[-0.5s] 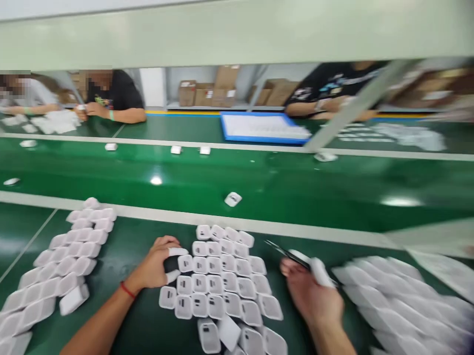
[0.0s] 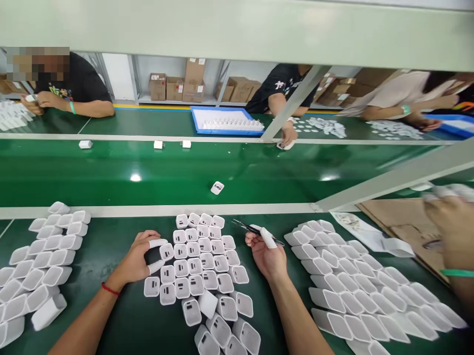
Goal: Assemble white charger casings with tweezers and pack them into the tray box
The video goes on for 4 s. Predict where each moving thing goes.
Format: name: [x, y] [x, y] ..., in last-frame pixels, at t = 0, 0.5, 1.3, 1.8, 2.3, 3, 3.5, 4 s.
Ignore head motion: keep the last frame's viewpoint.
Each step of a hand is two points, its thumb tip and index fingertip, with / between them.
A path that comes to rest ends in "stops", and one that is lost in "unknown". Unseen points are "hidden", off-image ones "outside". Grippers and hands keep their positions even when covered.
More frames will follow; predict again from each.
white charger casing: [167, 251] [166, 253] [167, 251] [167, 252] [166, 251] [165, 250] [165, 250] [158, 238]
left hand: [163, 260]/[166, 246] [164, 262]/[168, 249] [163, 262]/[166, 248] [164, 260]/[166, 248] [163, 260]/[167, 248] [160, 260]/[167, 245] [162, 259]/[165, 246] [156, 245]/[156, 231]

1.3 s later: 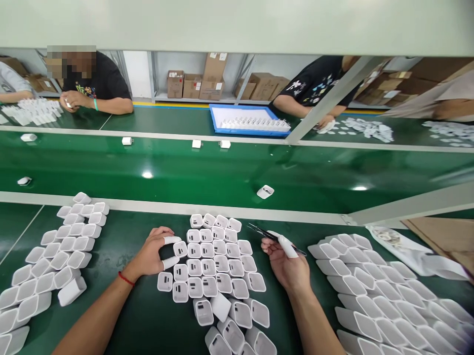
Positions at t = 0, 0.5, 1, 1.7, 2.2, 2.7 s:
white charger casing: [180, 248] [180, 249] [179, 248] [178, 247] [178, 247] [172, 234]
left hand: [176, 258]/[179, 245] [177, 257]/[180, 246] [177, 256]/[181, 245] [173, 256]/[180, 243] [176, 256]/[179, 243] [171, 241]/[171, 228]

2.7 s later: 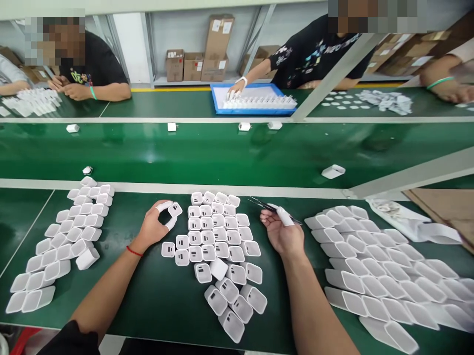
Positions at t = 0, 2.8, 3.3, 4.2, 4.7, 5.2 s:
black tweezers: [274, 210] [284, 192] [167, 172] [216, 207] [243, 225] [246, 213]
white charger casing: [175, 210] hidden hidden [179, 245] [187, 228] [183, 224]
charger circuit module with white cap: [87, 170] [87, 170] [135, 173] [148, 184] [207, 200] [213, 199]
right hand: [278, 205]/[270, 208] [310, 177]/[280, 186] [161, 179]/[167, 177] [196, 183]/[195, 177] [237, 192]/[231, 183] [224, 206]/[214, 202]

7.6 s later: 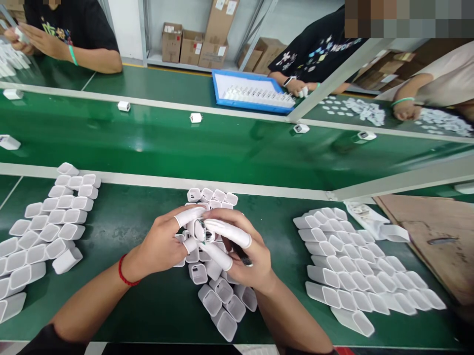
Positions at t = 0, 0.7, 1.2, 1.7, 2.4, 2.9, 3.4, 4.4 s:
black tweezers: [238, 251] [230, 239] [227, 234] [227, 236] [275, 235] [266, 252] [256, 252] [257, 265]
white charger casing: [193, 232] [199, 238] [202, 239] [203, 243] [194, 225] [190, 222] [191, 226] [192, 226]
charger circuit module with white cap: [203, 232] [208, 234] [208, 235] [210, 237] [194, 225] stops
left hand: [196, 232]/[210, 211] [204, 234]/[217, 218] [210, 240]/[220, 220] [212, 243]/[222, 224] [202, 232]/[206, 205] [191, 223]/[204, 205] [188, 226]/[206, 211] [183, 226]/[204, 209]
right hand: [207, 245]/[208, 223] [201, 245]/[199, 203] [202, 237]/[197, 207] [200, 242]/[196, 213] [283, 213]/[250, 206] [263, 250]/[257, 236] [245, 245]/[235, 240] [250, 262]/[241, 255]

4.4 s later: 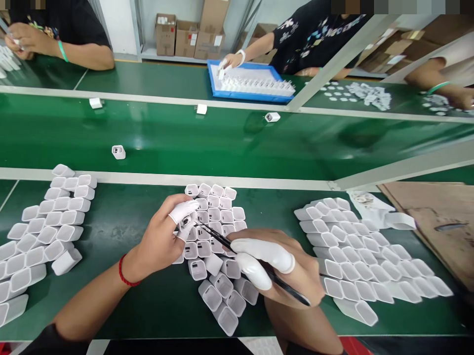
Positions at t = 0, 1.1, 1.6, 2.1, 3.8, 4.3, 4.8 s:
black tweezers: [250, 261] [266, 262] [265, 257] [256, 270] [275, 188] [270, 188] [268, 194]
white charger casing: [186, 223] [187, 217] [182, 215] [143, 167] [236, 161] stops
charger circuit module with white cap: [186, 222] [187, 216] [183, 214] [142, 166] hidden hidden hidden
white charger casing: [178, 257] [178, 257] [178, 257] [178, 257] hidden hidden [169, 229]
left hand: [178, 223]/[198, 205] [176, 226]/[196, 204] [188, 216]/[190, 197] [151, 170]/[145, 159] unknown
right hand: [244, 258]/[234, 251] [259, 247]/[245, 246] [263, 252]/[243, 235] [249, 262]/[226, 245] [285, 180]/[269, 189] [274, 177]/[264, 187] [266, 183]/[257, 191]

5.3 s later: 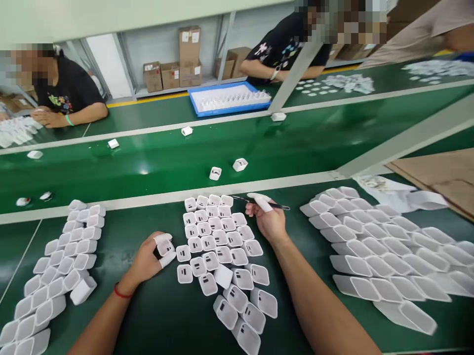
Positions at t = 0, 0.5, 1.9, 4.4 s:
black tweezers: [261, 202] [261, 204] [262, 204] [156, 181]
white charger casing: [164, 247] [157, 238] [146, 244] hidden
charger circuit module with white cap: [46, 196] [46, 196] [46, 196] [80, 192]
left hand: [172, 251]/[171, 238] [166, 242]/[161, 225] [163, 243]/[162, 230] [177, 322]/[190, 285]
right hand: [255, 196]/[250, 197] [257, 197]/[250, 197] [253, 198]/[251, 201] [140, 184]/[145, 178]

